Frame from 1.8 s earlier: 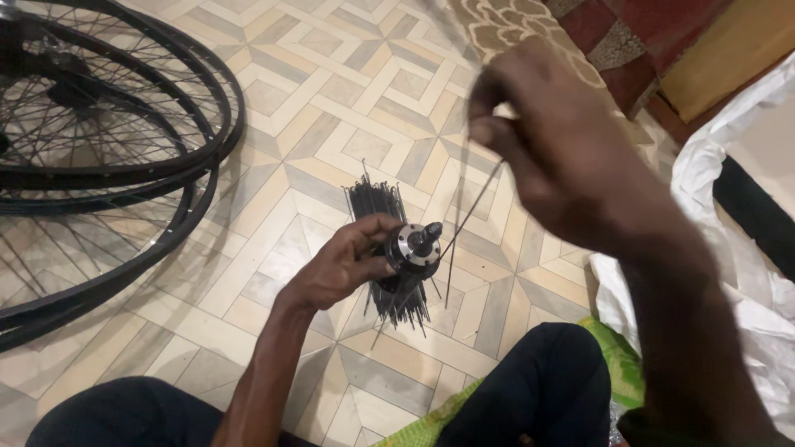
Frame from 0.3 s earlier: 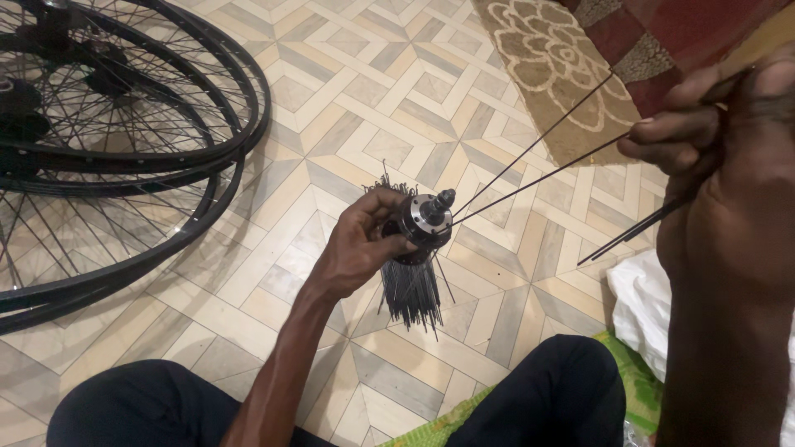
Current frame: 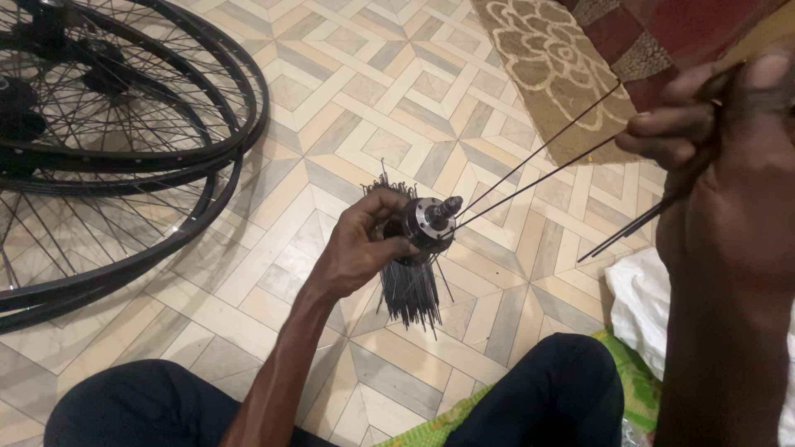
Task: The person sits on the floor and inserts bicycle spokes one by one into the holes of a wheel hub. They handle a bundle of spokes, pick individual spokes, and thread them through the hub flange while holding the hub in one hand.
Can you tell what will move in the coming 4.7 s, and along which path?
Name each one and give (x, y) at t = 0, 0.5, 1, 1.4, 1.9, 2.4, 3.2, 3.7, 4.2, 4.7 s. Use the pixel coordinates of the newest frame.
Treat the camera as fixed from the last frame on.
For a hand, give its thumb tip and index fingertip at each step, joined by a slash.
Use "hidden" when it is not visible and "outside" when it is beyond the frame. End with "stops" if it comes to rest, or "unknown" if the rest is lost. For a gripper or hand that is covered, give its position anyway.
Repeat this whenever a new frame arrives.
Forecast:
black bicycle wheel hub: (425, 226) (430, 223) (430, 229) (420, 226) (418, 219) (409, 207) (401, 190) stops
handful of black spokes: (708, 180) (716, 210) (669, 132) (556, 152) (492, 155) (494, 301) (537, 272) (563, 197) (562, 197) (523, 221)
left hand: (412, 249)/(414, 216) (420, 246)/(419, 214) (419, 251)/(419, 217) (410, 246)/(413, 210) (403, 244)/(408, 204) (399, 228)/(397, 191) (393, 215)/(385, 181) stops
right hand: (772, 103)/(705, 107) (784, 148)/(710, 161) (624, 105)/(606, 106) (533, 151)/(516, 145) (494, 198)/(481, 190) (473, 299)/(463, 301) (497, 282)/(495, 263) (519, 197)/(529, 188) (521, 194)/(531, 186) (504, 214)/(501, 208)

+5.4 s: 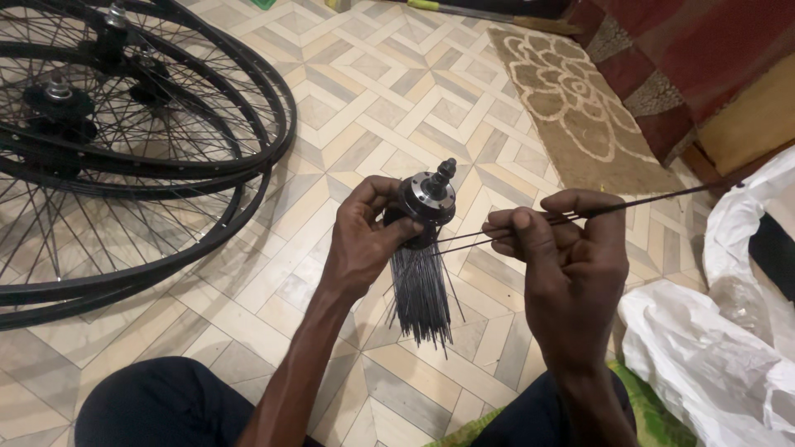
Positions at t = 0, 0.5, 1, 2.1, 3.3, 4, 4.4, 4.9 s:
black bicycle wheel hub: (425, 206) (421, 206) (421, 211) (402, 206) (409, 210) (410, 211) (410, 217) (414, 222)
handful of black spokes: (578, 215) (596, 199) (496, 203) hidden hidden hidden hidden hidden
handful of black spokes: hidden hidden hidden (469, 271) (569, 200) (578, 181) (580, 183) (518, 207)
left hand: (420, 227)/(410, 195) (411, 226)/(408, 191) (408, 228)/(412, 193) (391, 219)/(400, 186) (395, 222)/(406, 187) (398, 220)/(409, 189) (396, 219)/(410, 193) (401, 227)/(416, 198)
right hand: (528, 209)/(550, 200) (539, 193)/(551, 191) (478, 233)/(485, 216) (468, 270)/(466, 271) (504, 215)/(513, 202) (516, 192)/(518, 186) (515, 195)/(517, 186) (496, 205)/(491, 206)

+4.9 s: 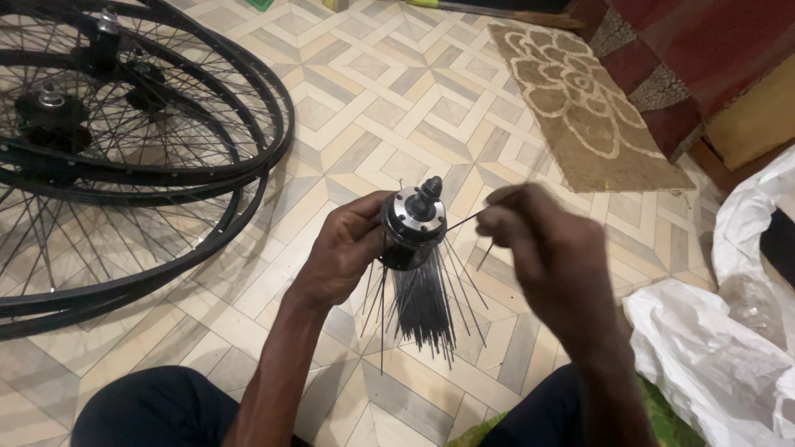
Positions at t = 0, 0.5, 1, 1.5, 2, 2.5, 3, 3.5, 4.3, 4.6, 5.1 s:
black bicycle wheel hub: (412, 225) (413, 226) (421, 234) (429, 243) (428, 235) (402, 221) (400, 218) (369, 217) (336, 203) (336, 207) (344, 201)
handful of black spokes: (518, 209) (539, 195) (609, 158) (591, 150) hidden hidden hidden hidden hidden hidden hidden
handful of black spokes: hidden hidden hidden hidden hidden hidden hidden hidden (452, 286) (486, 277) (530, 289)
left hand: (399, 231)/(414, 200) (399, 232)/(415, 203) (406, 241)/(423, 208) (413, 248)/(432, 217) (413, 245)/(432, 212) (386, 232)/(404, 201) (375, 212)/(397, 203) (377, 233)/(383, 200) (336, 214)/(343, 191) (339, 221)/(339, 184) (346, 218)/(345, 169)
right hand: (495, 208)/(490, 208) (523, 191)/(521, 187) (577, 147)/(594, 140) (539, 167)/(554, 153) (500, 225)/(454, 200) (467, 307)/(391, 346) (476, 333)/(479, 298) (495, 281)/(459, 292) (448, 270)/(450, 264) (479, 260)/(478, 263) (521, 276)/(521, 265)

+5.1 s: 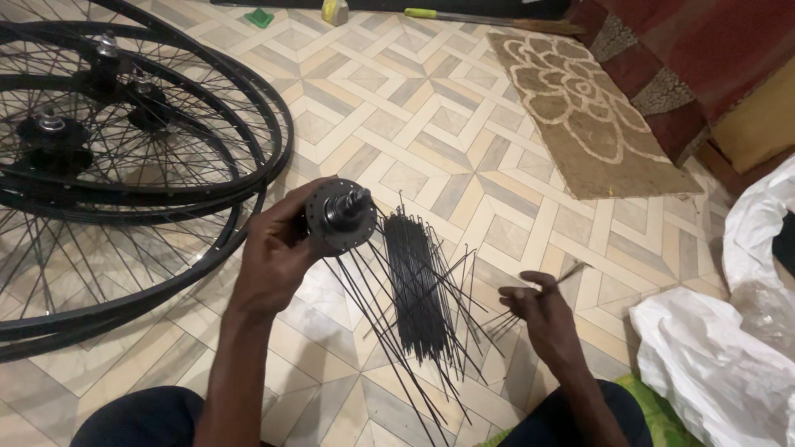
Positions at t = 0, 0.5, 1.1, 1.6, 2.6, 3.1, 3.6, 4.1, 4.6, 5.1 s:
black bicycle wheel hub: (339, 216) (379, 229) (397, 237) (403, 239) (405, 244) (422, 256) (417, 241) (421, 243) (391, 227) (319, 201)
handful of black spokes: (534, 299) (613, 203) (582, 200) (519, 222) (624, 171) (573, 172) (609, 168) (577, 182) hidden hidden
left hand: (342, 234)/(340, 184) (375, 232)/(391, 210) (391, 244)/(405, 219) (395, 245)/(409, 221) (396, 255)/(414, 225) (413, 265)/(429, 241) (409, 253)/(420, 229) (414, 254)/(419, 235) (389, 244)/(384, 210) (330, 215)/(305, 185)
right hand: (525, 287)/(524, 275) (594, 201)/(600, 175) (551, 200)/(563, 180) (514, 234)/(515, 217) (604, 172)/(611, 165) (556, 192)/(538, 175) (604, 152)/(596, 149) (552, 180)/(548, 169) (567, 204)/(560, 201) (439, 275)/(470, 277)

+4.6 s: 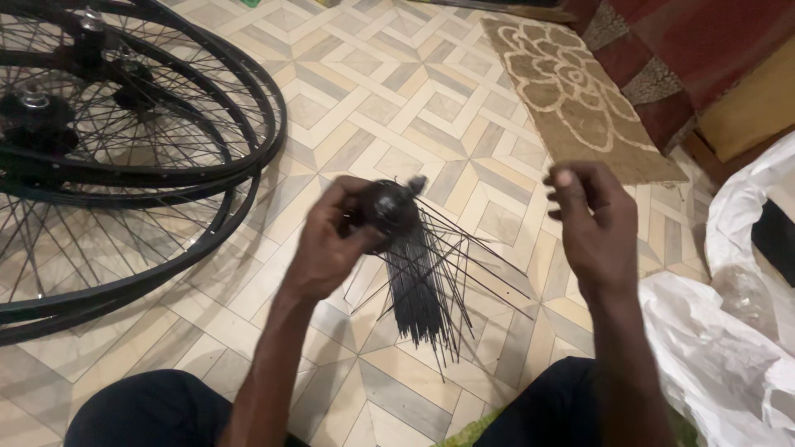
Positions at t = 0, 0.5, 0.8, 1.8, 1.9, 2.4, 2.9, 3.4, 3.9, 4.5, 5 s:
black bicycle wheel hub: (389, 211) (317, 185) (315, 180) (355, 194) (360, 195) (382, 204) (388, 206) (393, 208) (394, 209) stops
handful of black spokes: hidden hidden (458, 286) (490, 317) (532, 277) (558, 197) (546, 204) (544, 205) (543, 199) (588, 185) (602, 172)
left hand: (387, 228)/(382, 194) (328, 198)/(303, 168) (326, 192)/(300, 167) (359, 207)/(340, 182) (363, 210)/(345, 184) (384, 222)/(367, 194) (392, 223)/(375, 195) (393, 226)/(377, 196) (396, 226)/(379, 197) (394, 230)/(380, 199) (395, 231)/(384, 203)
right hand: (562, 189)/(554, 187) (432, 261)/(463, 263) (454, 262)/(455, 262) (477, 316)/(473, 305) (507, 286)/(501, 268) (508, 205)/(520, 187) (493, 214)/(504, 199) (495, 212)/(505, 199) (495, 207)/(504, 196) (545, 195)/(544, 176) (563, 174)/(574, 155)

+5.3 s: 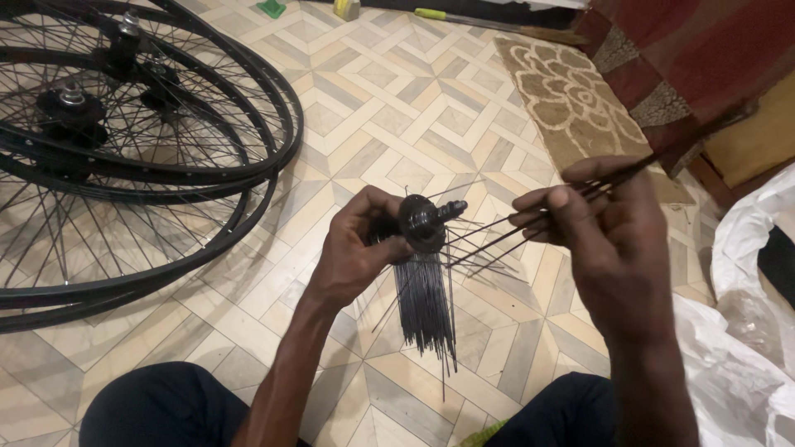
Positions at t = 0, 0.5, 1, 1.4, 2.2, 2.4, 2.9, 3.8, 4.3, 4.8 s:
black bicycle wheel hub: (417, 223) (417, 221) (423, 228) (425, 231) (406, 221) (407, 222) (406, 225) (409, 231) (437, 254) (452, 227)
handful of black spokes: (602, 186) (635, 185) (606, 193) (559, 227) (566, 218) (567, 218) (631, 203) (539, 191) hidden hidden
left hand: (413, 245)/(403, 218) (411, 243)/(393, 224) (414, 251)/(399, 229) (414, 251)/(397, 231) (400, 233)/(380, 216) (401, 234)/(380, 217) (399, 237)/(378, 220) (395, 239)/(379, 221) (425, 264)/(410, 233) (432, 234)/(441, 211)
right hand: (562, 192)/(567, 178) (595, 185)/(603, 174) (576, 191)/(581, 180) (545, 225)/(529, 223) (529, 219)/(537, 212) (528, 220)/(534, 213) (619, 184)/(622, 180) (478, 239)/(486, 219) (565, 241)/(486, 219) (486, 261)/(394, 283)

